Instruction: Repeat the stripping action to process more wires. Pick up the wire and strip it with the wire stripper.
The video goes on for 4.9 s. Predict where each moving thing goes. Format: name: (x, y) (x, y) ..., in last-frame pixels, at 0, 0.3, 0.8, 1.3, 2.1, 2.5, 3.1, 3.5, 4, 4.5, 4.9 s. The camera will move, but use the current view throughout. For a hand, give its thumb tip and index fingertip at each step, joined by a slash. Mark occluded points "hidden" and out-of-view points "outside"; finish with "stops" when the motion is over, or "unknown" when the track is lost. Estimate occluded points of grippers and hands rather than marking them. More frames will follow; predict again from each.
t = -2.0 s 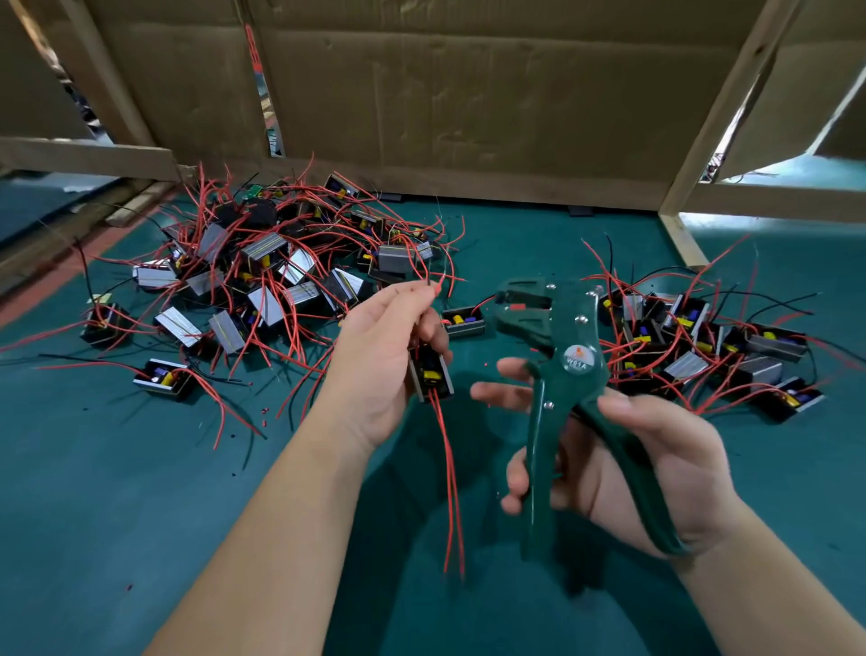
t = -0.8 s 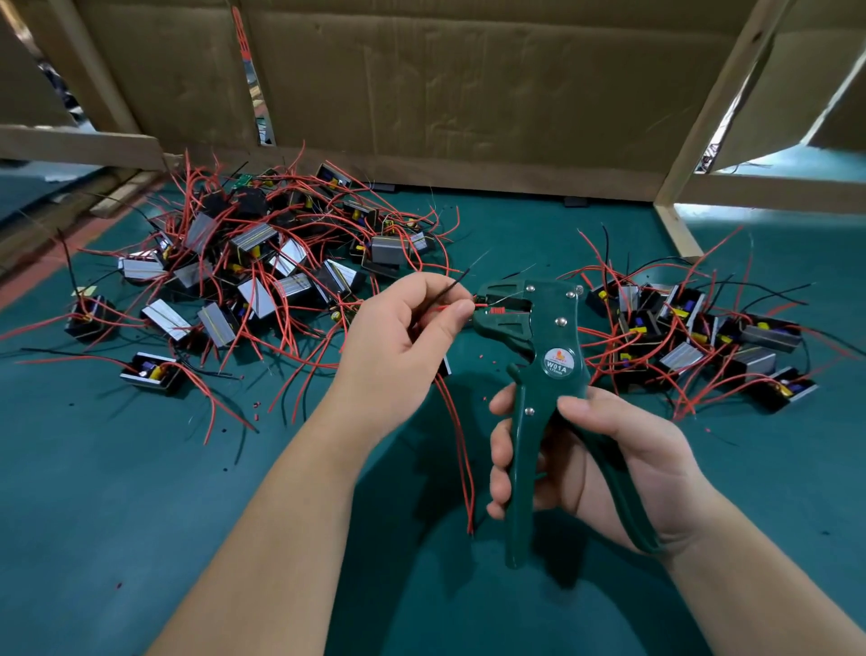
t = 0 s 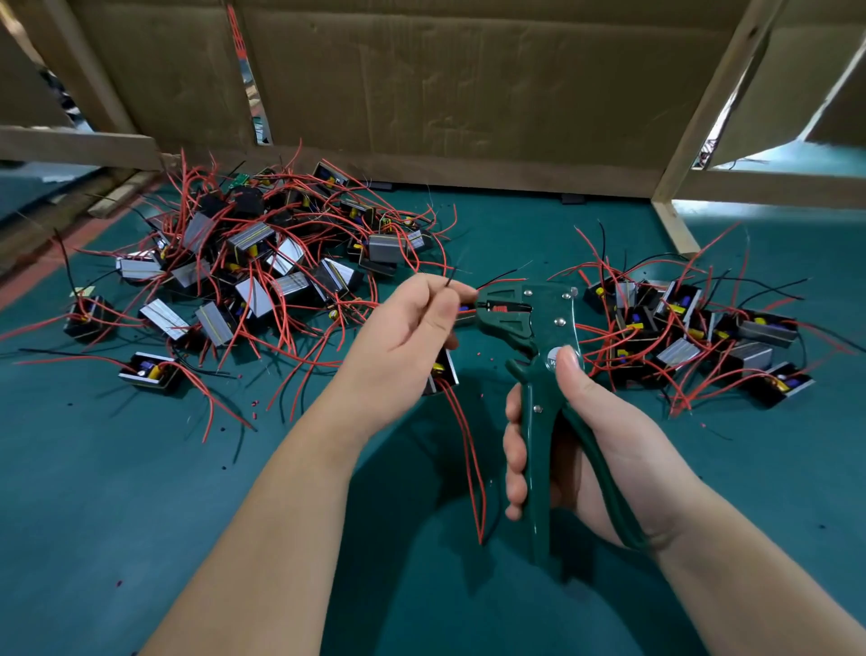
green wire stripper: (552, 368) (565, 355) (535, 372) (537, 377) (554, 361) (551, 352) (604, 338) (580, 345) (596, 341) (607, 338) (593, 343)
small module with red and black wires: (441, 372) (442, 371) hidden hidden hidden (472, 333) hidden hidden hidden hidden hidden
small module with red and black wires: (464, 314) (464, 314) (464, 314) (464, 314) (464, 314) (464, 314) (464, 327) (470, 365) (478, 423) (491, 394) (459, 393)
left hand: (457, 290)/(478, 305) (455, 307)/(463, 337) (452, 315)/(458, 331) (435, 322)/(450, 339) (438, 352)/(473, 306) (410, 350)/(407, 272) (443, 313)/(409, 358) (486, 343)/(481, 341) (427, 314)/(446, 372) (522, 394)/(537, 396) (473, 311)/(472, 318)
right hand: (559, 350)/(505, 421) (581, 330)/(512, 381) (556, 385)/(476, 417) (531, 385)/(482, 427) (559, 339)/(509, 398) (531, 367)/(480, 361) (581, 352)/(563, 336) (582, 363)/(518, 318) (595, 354)/(529, 321) (590, 352)/(546, 319) (594, 359)/(526, 339)

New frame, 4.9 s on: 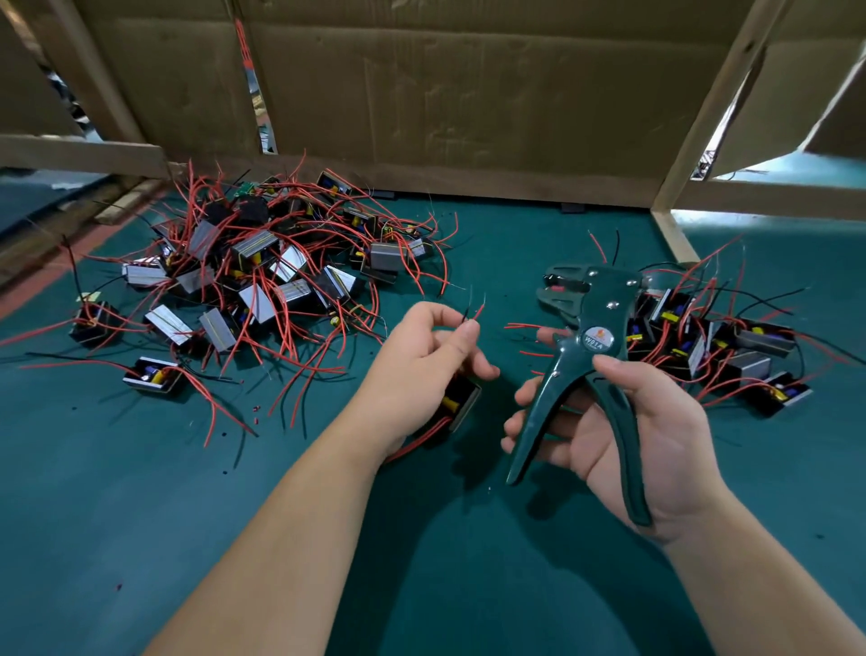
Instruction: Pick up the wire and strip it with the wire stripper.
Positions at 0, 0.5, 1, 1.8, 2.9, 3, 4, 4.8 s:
green wire stripper: (590, 352) (546, 375) (546, 375) (549, 372) (548, 381) (559, 376) (612, 345) (568, 357)
left hand: (472, 319)/(471, 326) (465, 321)/(474, 336) (466, 316)/(470, 332) (446, 308)/(465, 332) (455, 316)/(452, 352) (462, 318)/(466, 349) (381, 322)/(349, 310) (488, 358)/(510, 391)
right hand: (591, 367)/(524, 347) (562, 387)/(485, 410) (536, 395)/(491, 426) (560, 387)/(489, 409) (535, 364)/(502, 433) (550, 354)/(516, 425) (599, 345)/(557, 343) (591, 356)/(489, 357)

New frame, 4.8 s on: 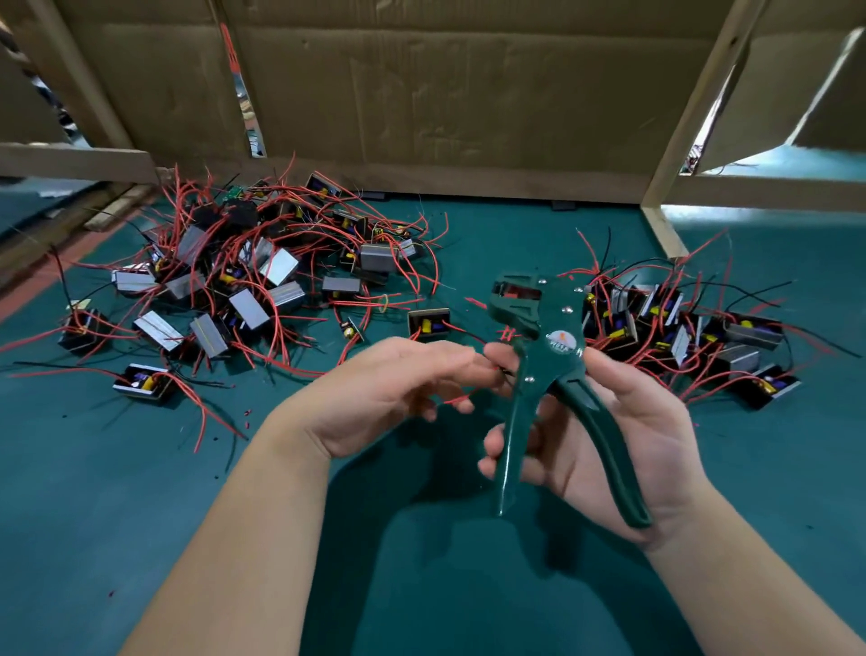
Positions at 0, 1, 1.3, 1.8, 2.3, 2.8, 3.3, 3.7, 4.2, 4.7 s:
green wire stripper: (553, 354) (549, 356) (569, 348) (564, 351) (529, 370) (534, 374) (553, 369) (533, 371) (524, 380) (523, 381)
small module with red and black wires: (429, 323) hidden hidden (439, 362) (425, 385) (420, 386) (423, 382) hidden hidden hidden
left hand: (476, 357)/(499, 389) (371, 315)/(378, 274) (500, 366)/(511, 319) (420, 284)/(442, 280) (428, 293)/(430, 304) (452, 313)/(455, 321) (413, 281)/(427, 305) (437, 302)/(439, 331) (433, 304)/(446, 324) (438, 309)/(444, 319)
right hand: (575, 353)/(476, 356) (576, 369)/(470, 362) (596, 339)/(483, 343) (606, 360)/(486, 334) (559, 391)/(456, 390) (529, 397)/(478, 407) (523, 358)/(501, 412) (542, 393)/(478, 403) (522, 413)/(469, 419) (499, 401)/(473, 425)

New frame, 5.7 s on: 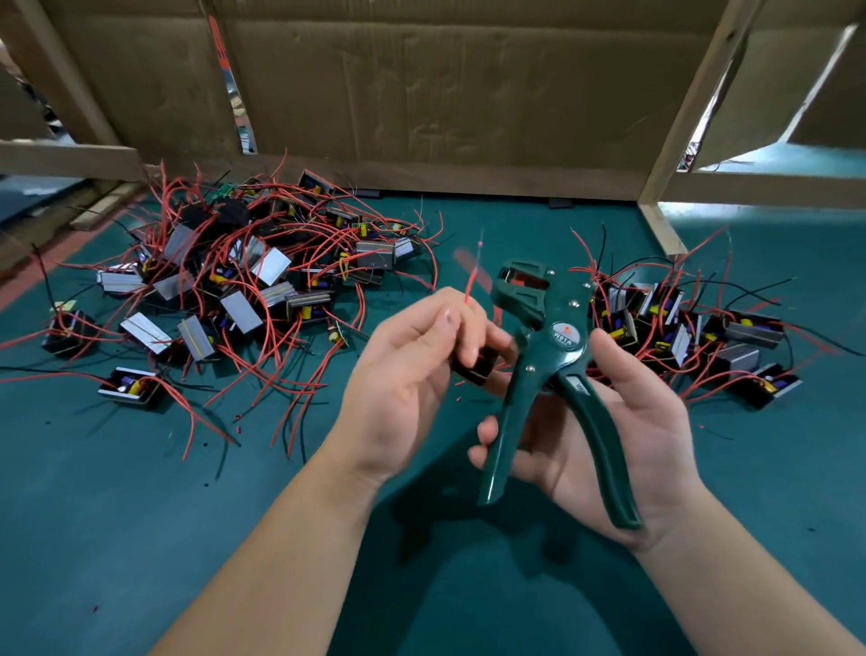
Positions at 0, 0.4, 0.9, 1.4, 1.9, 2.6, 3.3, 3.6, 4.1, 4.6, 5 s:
green wire stripper: (556, 349) (662, 319) (614, 336) (595, 341) (575, 347) (600, 337) (610, 334) (549, 362) (530, 383) (534, 385) (543, 369)
small module with red and black wires: (475, 363) (553, 337) (553, 337) hidden hidden hidden hidden hidden hidden hidden hidden
small module with red and black wires: hidden hidden (329, 324) (391, 316) (427, 389) (447, 451) (424, 426) (400, 402) (404, 417) (398, 423) (414, 426)
left hand: (464, 311)/(486, 358) (312, 332)/(300, 292) (309, 323)/(318, 308) (379, 291)/(386, 276) (448, 308)/(458, 328) (505, 360)/(496, 366) (471, 324)/(471, 333) (430, 298)/(430, 302) (454, 309)/(458, 320) (453, 325)/(454, 336) (441, 303)/(452, 340)
right hand: (587, 335)/(478, 338) (651, 314)/(610, 316) (617, 331)/(551, 311) (596, 341)/(517, 332) (581, 373)/(496, 346) (592, 371)/(508, 328) (584, 381)/(534, 314) (528, 408)/(483, 379) (501, 432)/(462, 416) (512, 406)/(479, 428) (531, 362)/(490, 405)

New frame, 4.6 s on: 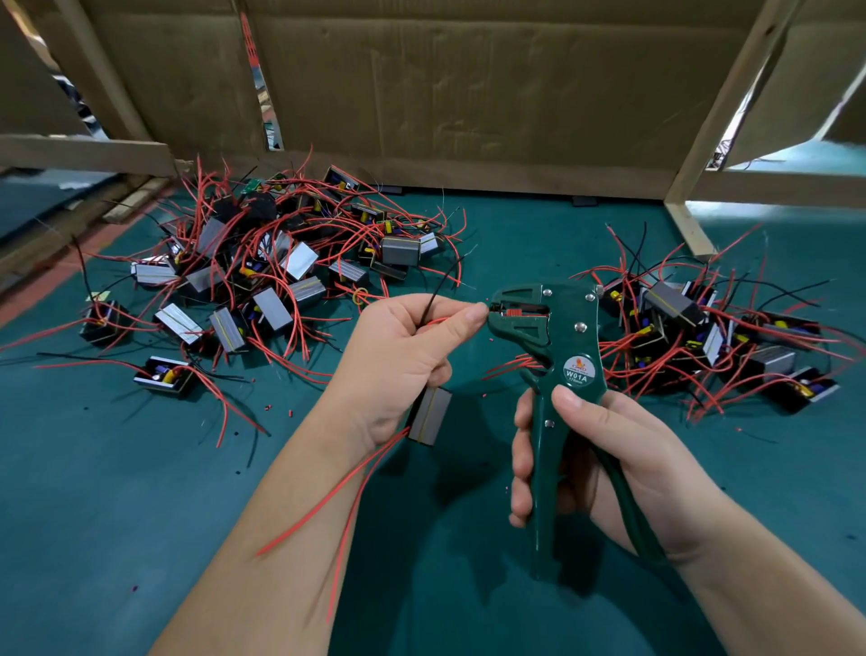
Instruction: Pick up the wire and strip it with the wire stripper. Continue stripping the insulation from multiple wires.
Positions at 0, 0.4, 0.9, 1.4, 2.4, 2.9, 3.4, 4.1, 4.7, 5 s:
green wire stripper: (570, 380) (577, 365) (569, 374) (567, 378) (526, 387) (590, 350) (629, 342) (616, 347) (608, 347) (606, 349)
small module with red and black wires: (429, 415) (443, 420) (428, 399) (436, 398) (455, 396) (531, 326) (580, 338) hidden hidden hidden
small module with red and black wires: (272, 308) (272, 308) (272, 308) (272, 308) (272, 308) (272, 308) (272, 308) (283, 303) (358, 259) (421, 315)
left hand: (485, 319)/(486, 330) (471, 298)/(483, 334) (474, 302)/(485, 314) (477, 304)/(487, 312) (349, 249)/(436, 281) (374, 250)/(425, 273) (384, 332)/(379, 287) (326, 339)/(309, 305) (372, 266)/(303, 229) (437, 287)/(438, 281)
right hand: (549, 400)/(511, 422) (565, 358)/(520, 400) (571, 409)/(503, 411) (559, 414)/(507, 417) (541, 396)/(453, 417) (552, 395)/(512, 343) (604, 382)/(562, 309) (595, 392)/(544, 319) (582, 391)/(538, 321) (580, 393)/(530, 325)

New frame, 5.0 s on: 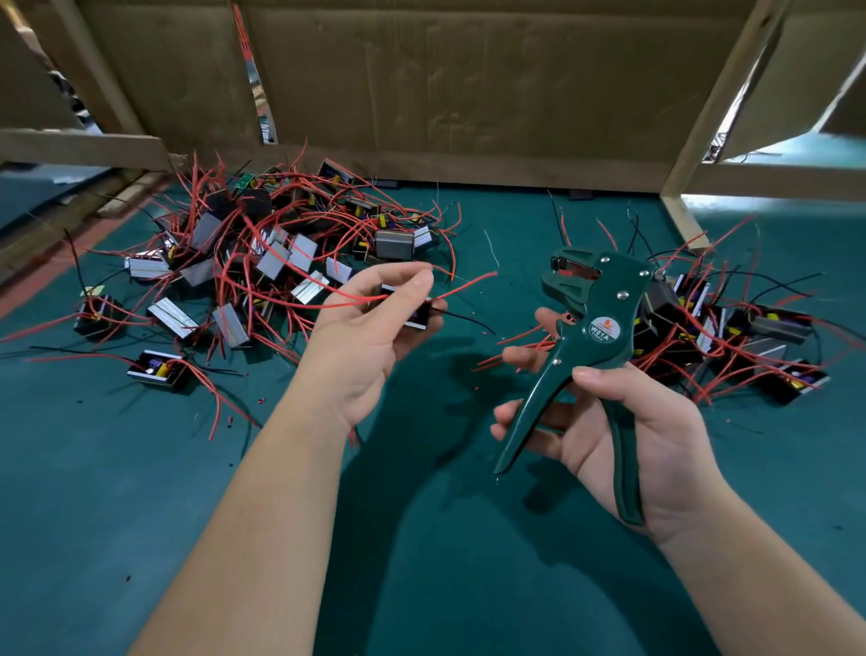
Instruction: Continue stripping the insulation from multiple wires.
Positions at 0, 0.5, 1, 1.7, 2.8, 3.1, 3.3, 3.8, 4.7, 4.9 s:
green wire stripper: (595, 341) (604, 336) (603, 336) (591, 338) (548, 367) (551, 370) (557, 369) (555, 372) (597, 342) (566, 359)
small module with red and black wires: (406, 306) (408, 307) (450, 315) (475, 399) (426, 370) hidden hidden hidden (421, 322) (417, 322)
left hand: (428, 280)/(429, 274) (454, 293)/(450, 289) (466, 365)/(472, 285) (506, 329)/(499, 347) (462, 293)/(467, 317) (469, 294)/(465, 316) (465, 291)/(465, 310) (469, 295)/(468, 315) (480, 305)/(492, 291) (477, 309)/(485, 300)
right hand: (568, 384)/(521, 318) (599, 380)/(525, 324) (600, 383)/(514, 331) (581, 391)/(505, 333) (523, 430)/(476, 395) (517, 422)/(488, 404) (535, 400)/(495, 405) (532, 395)/(498, 410) (602, 335)/(533, 362) (582, 384)/(505, 392)

